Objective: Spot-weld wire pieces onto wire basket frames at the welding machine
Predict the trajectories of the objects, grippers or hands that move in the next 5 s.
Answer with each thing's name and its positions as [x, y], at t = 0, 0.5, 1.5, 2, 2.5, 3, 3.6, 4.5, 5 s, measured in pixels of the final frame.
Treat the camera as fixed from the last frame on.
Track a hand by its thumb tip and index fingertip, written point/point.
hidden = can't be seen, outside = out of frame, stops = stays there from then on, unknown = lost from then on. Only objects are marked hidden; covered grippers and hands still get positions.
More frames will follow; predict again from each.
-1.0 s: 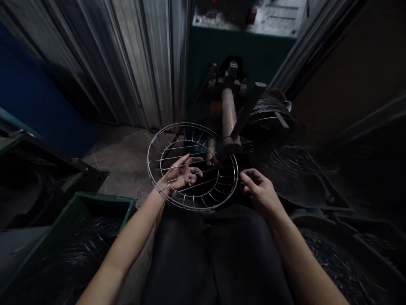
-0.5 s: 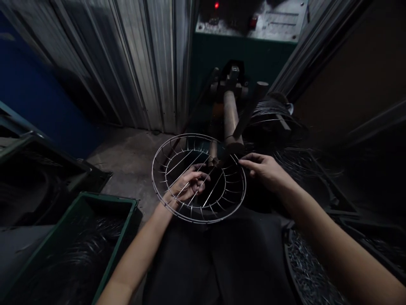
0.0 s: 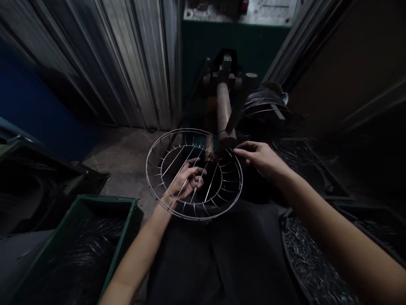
round wire basket frame: [194, 175] [194, 171] [191, 170] [192, 165] [191, 162] [192, 165] [191, 165] [193, 170] [194, 173]
left hand: [199, 169]/[200, 161] [198, 163]/[194, 156] [195, 161]/[189, 154] [195, 156]/[187, 150] [194, 153]/[187, 148] [190, 147]/[196, 146] [189, 146]/[190, 151] [187, 152]/[189, 156] [187, 152]/[190, 157]
right hand: [233, 153]/[236, 154] [230, 154]/[234, 157] [230, 151]/[230, 149] [228, 148]/[230, 146] [227, 145]/[228, 142] [229, 149]/[235, 149] [229, 153]/[233, 152] [227, 149]/[229, 147] [227, 150]/[228, 146]

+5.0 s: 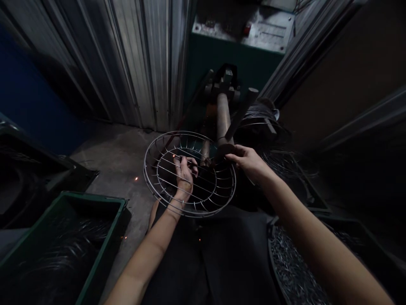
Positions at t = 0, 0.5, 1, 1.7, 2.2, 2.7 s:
round wire basket frame: [190, 175] [188, 167] [188, 166] [189, 159] stops
left hand: [185, 153]/[187, 158] [184, 149]/[185, 154] [183, 150]/[188, 155] [182, 145]/[187, 149] stops

